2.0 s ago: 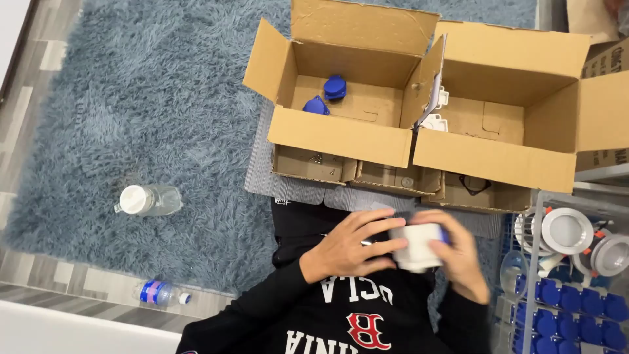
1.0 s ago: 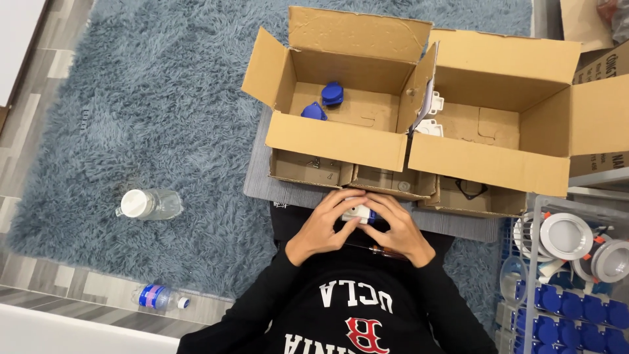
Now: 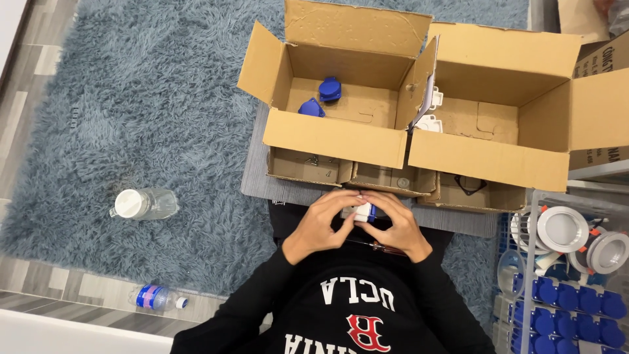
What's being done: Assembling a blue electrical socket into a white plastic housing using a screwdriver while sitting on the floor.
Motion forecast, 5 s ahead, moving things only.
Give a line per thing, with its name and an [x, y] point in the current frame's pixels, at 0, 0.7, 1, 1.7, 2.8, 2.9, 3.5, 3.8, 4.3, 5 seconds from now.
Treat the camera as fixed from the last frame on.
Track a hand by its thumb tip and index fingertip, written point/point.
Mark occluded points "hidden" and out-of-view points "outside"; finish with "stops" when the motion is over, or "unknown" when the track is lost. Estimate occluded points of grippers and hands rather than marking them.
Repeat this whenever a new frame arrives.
orange-handled screwdriver: [379, 247] [379, 247] [379, 247] [379, 247] [379, 247] [379, 247] [379, 247] [379, 247] [377, 245] [435, 241]
left hand: [358, 212]/[363, 205] [364, 214]/[367, 201] [359, 211]/[360, 201] [357, 213]/[359, 201] [369, 194]/[369, 196] [376, 189]/[374, 191] [372, 222]/[371, 215] [366, 222]/[368, 202] [368, 219]/[368, 200] [369, 216]/[366, 198]
right hand: [359, 220]/[363, 197] [359, 220]/[364, 198] [358, 221]/[361, 197] [356, 222]/[360, 199] [356, 220]/[363, 198] [356, 220]/[364, 200] [357, 221]/[361, 198] [366, 227]/[368, 204] [384, 257]/[383, 245] [471, 242]/[469, 236]

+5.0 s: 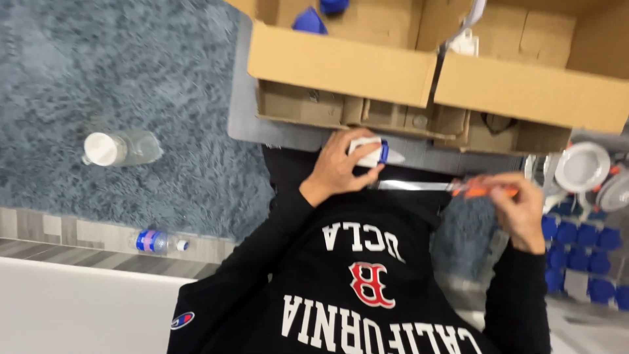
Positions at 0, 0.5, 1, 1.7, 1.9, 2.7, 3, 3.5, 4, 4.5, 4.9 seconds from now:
orange-handled screwdriver: [450, 188] [462, 177] [459, 176] [453, 176] stops
right hand: [491, 190]/[489, 183] [510, 180]/[511, 177] [506, 179]/[504, 173] [486, 186]/[488, 178] [483, 193]/[487, 179] [490, 171]/[477, 164] [487, 175]/[484, 169] [490, 173]/[477, 169] [486, 179]/[478, 164] [483, 189]/[489, 171] [482, 182]/[482, 171]

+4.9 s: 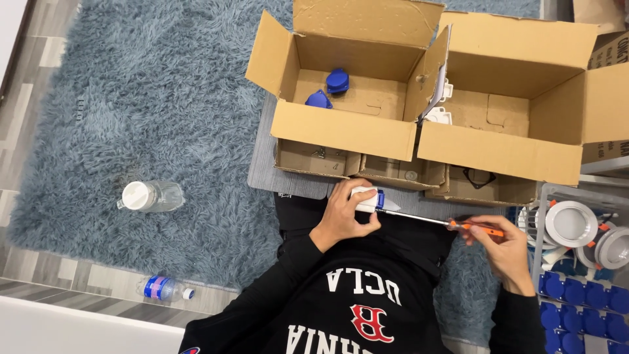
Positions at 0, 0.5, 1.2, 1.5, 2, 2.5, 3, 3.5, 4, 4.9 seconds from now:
orange-handled screwdriver: [443, 223] [442, 225] [443, 224] [444, 222] [445, 223] [446, 224] [451, 223] [459, 225] [460, 226] [455, 227]
left hand: [374, 210]/[374, 193] [374, 212]/[374, 193] [375, 211]/[374, 193] [375, 211]/[374, 193] [375, 211]/[374, 193] [376, 212]/[375, 192] [381, 211]/[375, 193] [377, 206]/[379, 201] [366, 202]/[351, 201] [364, 216]/[377, 203]
right hand: [472, 230]/[471, 220] [473, 225]/[468, 218] [475, 227]/[469, 219] [474, 234]/[480, 217] [476, 228]/[473, 218] [477, 226]/[471, 220] [483, 235]/[482, 227] [491, 239]/[494, 230] [495, 238]/[497, 230] [497, 229]/[491, 224]

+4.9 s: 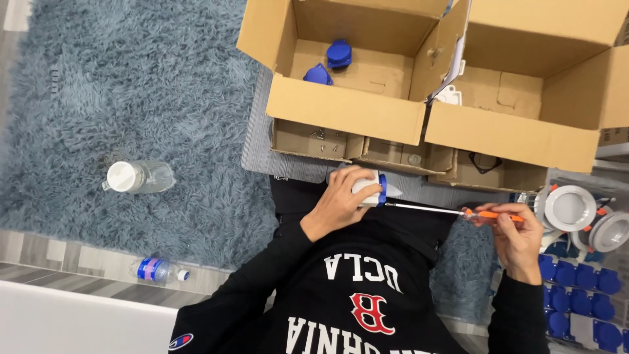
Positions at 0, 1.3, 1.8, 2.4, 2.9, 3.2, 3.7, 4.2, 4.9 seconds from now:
left hand: [364, 200]/[378, 188] [387, 195]/[388, 185] stops
right hand: [501, 215]/[494, 210] [495, 207]/[491, 208] [484, 210]/[474, 211] [486, 210]/[469, 206] [480, 220]/[478, 211] [491, 205]/[468, 206] [487, 216]/[474, 205] [482, 222]/[483, 208] [480, 224]/[479, 206]

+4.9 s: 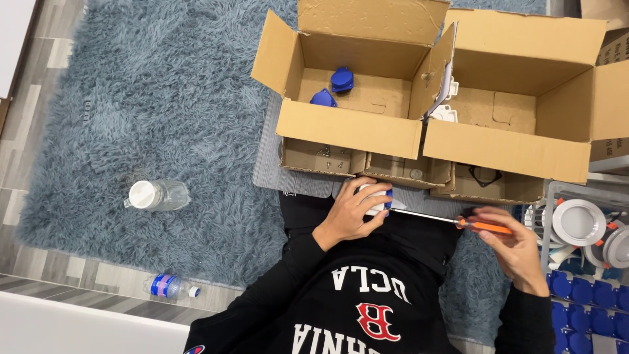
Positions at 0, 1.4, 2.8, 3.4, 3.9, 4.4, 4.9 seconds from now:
orange-handled screwdriver: [453, 221] [454, 222] [460, 224] stops
left hand: [387, 210]/[389, 199] [385, 210]/[389, 198] [390, 207]/[390, 201] [357, 184]/[357, 182] [383, 226]/[382, 210] [371, 216]/[383, 190] [364, 205]/[387, 198]
right hand: [483, 236]/[481, 218] [483, 230]/[481, 217] [492, 237]/[491, 227] [500, 237]/[500, 227] [500, 235]/[497, 225] [497, 231]/[491, 221] [501, 230]/[494, 222]

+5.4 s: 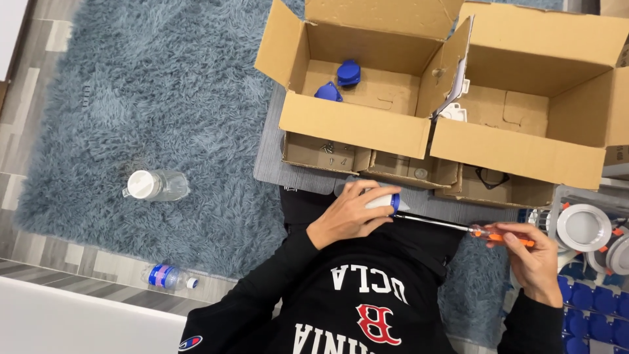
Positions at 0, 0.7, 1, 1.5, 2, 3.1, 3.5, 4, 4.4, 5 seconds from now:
orange-handled screwdriver: [467, 229] [464, 227] [461, 227] [457, 225] [455, 226] [453, 223] [454, 221] [452, 222] stops
left hand: [391, 217]/[388, 214] [391, 210]/[392, 202] [392, 209]/[393, 202] [392, 212]/[397, 202] [388, 210]/[396, 203] stops
right hand: [505, 236]/[498, 227] [502, 233]/[499, 227] [496, 230]/[492, 223] [486, 235]/[482, 224] [488, 222]/[476, 221] [491, 217]/[477, 216] [484, 234]/[486, 218] [480, 236]/[483, 223] [487, 223]/[484, 222] [481, 228]/[481, 224]

